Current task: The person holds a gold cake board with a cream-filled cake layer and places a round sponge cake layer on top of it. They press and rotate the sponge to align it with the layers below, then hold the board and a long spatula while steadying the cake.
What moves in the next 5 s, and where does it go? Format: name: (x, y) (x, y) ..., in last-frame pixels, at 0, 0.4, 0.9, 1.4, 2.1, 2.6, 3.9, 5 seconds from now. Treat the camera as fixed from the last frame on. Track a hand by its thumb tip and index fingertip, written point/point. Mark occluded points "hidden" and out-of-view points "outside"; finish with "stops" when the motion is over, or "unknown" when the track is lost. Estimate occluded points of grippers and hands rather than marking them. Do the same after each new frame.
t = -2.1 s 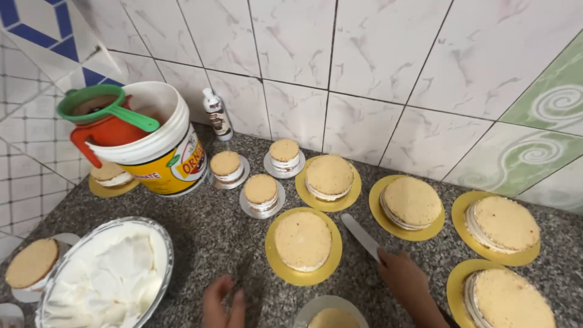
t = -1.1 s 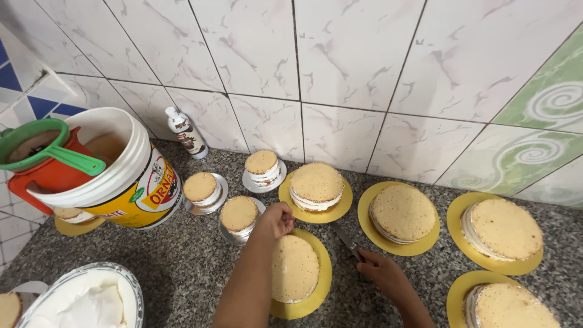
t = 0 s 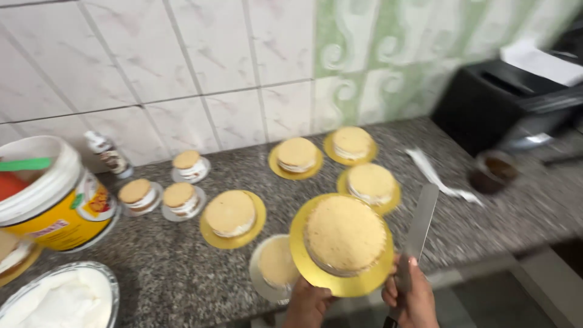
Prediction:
layered cream sponge cake on gold board: (343, 239) outside outside outside outside outside outside outside
long metal spatula with black handle: (413, 248) outside outside outside outside outside outside outside
left hand: (326, 286)/(325, 259) outside/(447, 324) (416, 326)/(448, 327) (419, 326)/(440, 315) (415, 325)/(436, 316) outside/(439, 327) outside outside
right hand: (412, 262)/(393, 259) outside outside outside outside outside outside outside

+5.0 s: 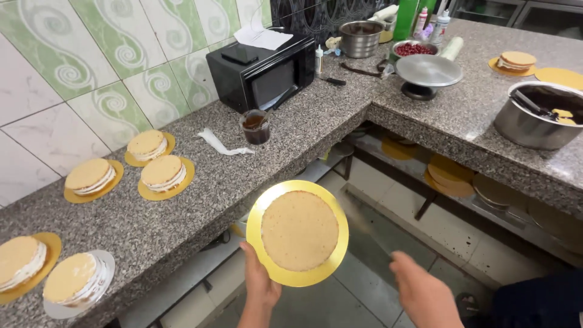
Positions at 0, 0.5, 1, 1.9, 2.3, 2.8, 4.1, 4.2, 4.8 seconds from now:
layered cream sponge cake on gold board: (298, 231) (295, 229) (296, 235) (336, 284) (311, 267) (303, 252) (305, 255) (304, 257) (312, 261)
long metal spatula with black handle: (381, 246) (394, 238) (393, 239) (373, 235) (410, 223) (378, 240) (393, 244) (380, 254) (376, 252)
left hand: (242, 243)/(265, 226) (242, 245)/(263, 227) (243, 245)/(264, 229) (273, 263)/(310, 264) (262, 269)/(287, 256) (249, 258)/(271, 242) (254, 258)/(275, 246) (253, 257)/(276, 246) (263, 265)/(285, 252)
right hand: (402, 267)/(405, 255) (404, 267)/(407, 254) (402, 269)/(405, 256) (361, 240)/(357, 245) (413, 241)/(407, 241) (401, 258)/(408, 258) (397, 264)/(405, 266) (396, 268)/(403, 269) (380, 264)/(373, 268)

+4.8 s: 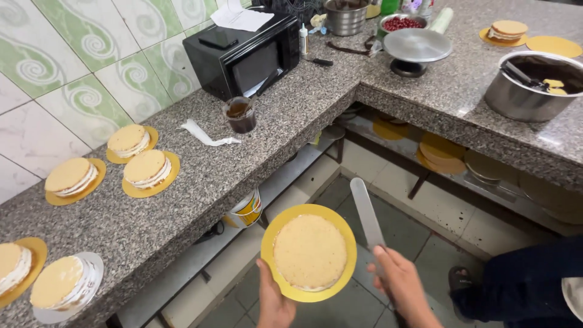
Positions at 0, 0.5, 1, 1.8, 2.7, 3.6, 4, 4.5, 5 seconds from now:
layered cream sponge cake on gold board: (309, 252) (355, 278) (332, 239) (302, 198) (315, 222) (368, 249) (367, 241) (368, 244) (346, 260)
long metal spatula with black handle: (374, 239) (385, 224) (422, 199) (375, 263) (429, 242) (432, 226) (434, 219) (432, 216) (395, 210)
left hand: (259, 260)/(281, 244) (276, 262)/(319, 259) (277, 249)/(303, 239) (253, 233)/(272, 213) (262, 246)/(288, 222) (312, 262)/(317, 257) (325, 295)/(327, 269) (285, 283)/(279, 285) (285, 252)/(311, 247)
right hand: (379, 251)/(372, 255) (376, 231)/(371, 238) (420, 213)/(414, 211) (397, 291)/(398, 287) (416, 255)/(404, 249) (413, 236)/(403, 230) (413, 229)/(403, 223) (414, 228)/(404, 225) (389, 224)/(379, 229)

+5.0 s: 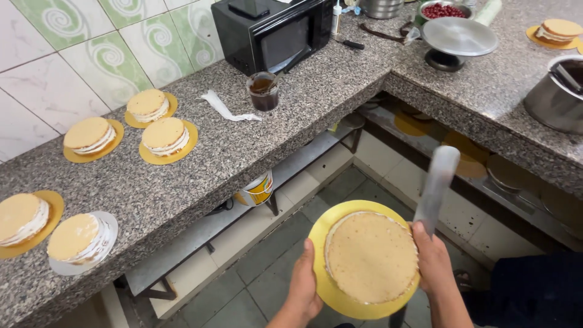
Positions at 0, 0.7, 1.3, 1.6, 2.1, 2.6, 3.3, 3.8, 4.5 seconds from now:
layered cream sponge cake on gold board: (369, 259) (325, 227) (326, 229) (327, 233) (367, 267) (380, 269) (383, 272) (388, 284) (383, 303)
long metal spatula with black handle: (428, 214) (447, 284) (432, 271) (435, 273) (432, 238) (455, 252) (460, 252) (454, 248) (447, 249)
left hand: (307, 243)/(334, 240) (265, 229)/(290, 216) (266, 231)/(290, 218) (269, 236)/(291, 222) (301, 258)/(331, 248) (314, 269)/(319, 266) (312, 264)/(314, 257) (319, 281)/(322, 281) (319, 275)/(350, 280)
right hand: (420, 228)/(407, 231) (431, 301)/(427, 301) (422, 295)/(415, 295) (422, 294)/(417, 296) (423, 249)/(405, 248) (433, 258)/(419, 255) (438, 259)/(424, 256) (437, 257)/(417, 255) (425, 262)/(409, 265)

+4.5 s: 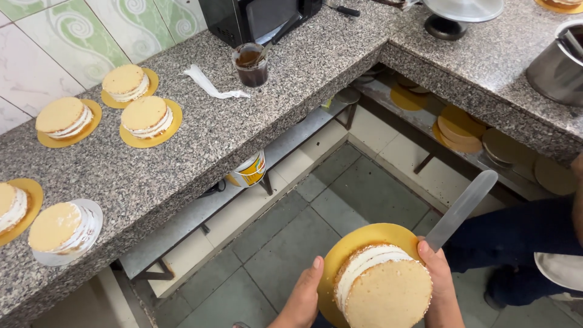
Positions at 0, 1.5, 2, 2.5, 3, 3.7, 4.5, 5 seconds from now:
layered cream sponge cake on gold board: (381, 285) (378, 292) (376, 291) (374, 293) (375, 293) (372, 298) stops
long metal spatula with black handle: (445, 230) (436, 230) (434, 230) (431, 231) stops
left hand: (317, 260)/(347, 264) (336, 294)/(338, 282) (333, 288)/(332, 282) (335, 287)/(336, 278) (334, 283)/(332, 277) (343, 280)/(344, 270) (350, 279)/(349, 270) (350, 284)/(350, 278)
right hand: (423, 243)/(407, 246) (417, 248)/(399, 252) (415, 248)/(400, 254) (413, 248)/(399, 253) (413, 248)/(402, 257) (411, 250)/(396, 255) (411, 251)/(398, 258) (410, 251)/(397, 260)

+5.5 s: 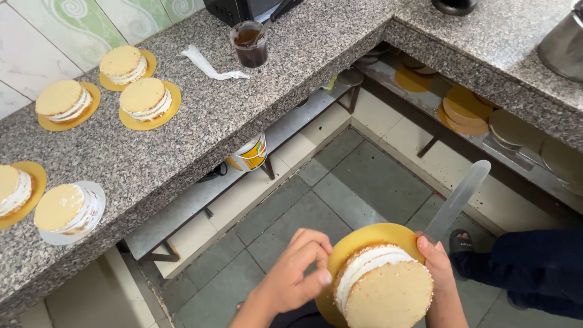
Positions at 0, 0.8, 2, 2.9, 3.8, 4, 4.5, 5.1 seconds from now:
layered cream sponge cake on gold board: (381, 284) (385, 280) (385, 281) (396, 271) (377, 241) (381, 238) (386, 236) (396, 241)
long metal spatula with black handle: (443, 220) (443, 222) (442, 222) (449, 220) (452, 207) (459, 204) stops
left hand: (327, 273)/(322, 267) (339, 292)/(339, 283) (327, 283)/(325, 277) outside/(289, 327) (273, 242)/(304, 240) (309, 257)/(320, 250) (303, 254)/(299, 251) (313, 249)/(316, 236)
right hand: (423, 240)/(404, 241) (423, 239)/(398, 244) (423, 239)/(400, 241) (433, 235)/(408, 234) (426, 218)/(415, 218) (431, 217)/(419, 216) (435, 217)/(422, 214) (442, 219)/(425, 208)

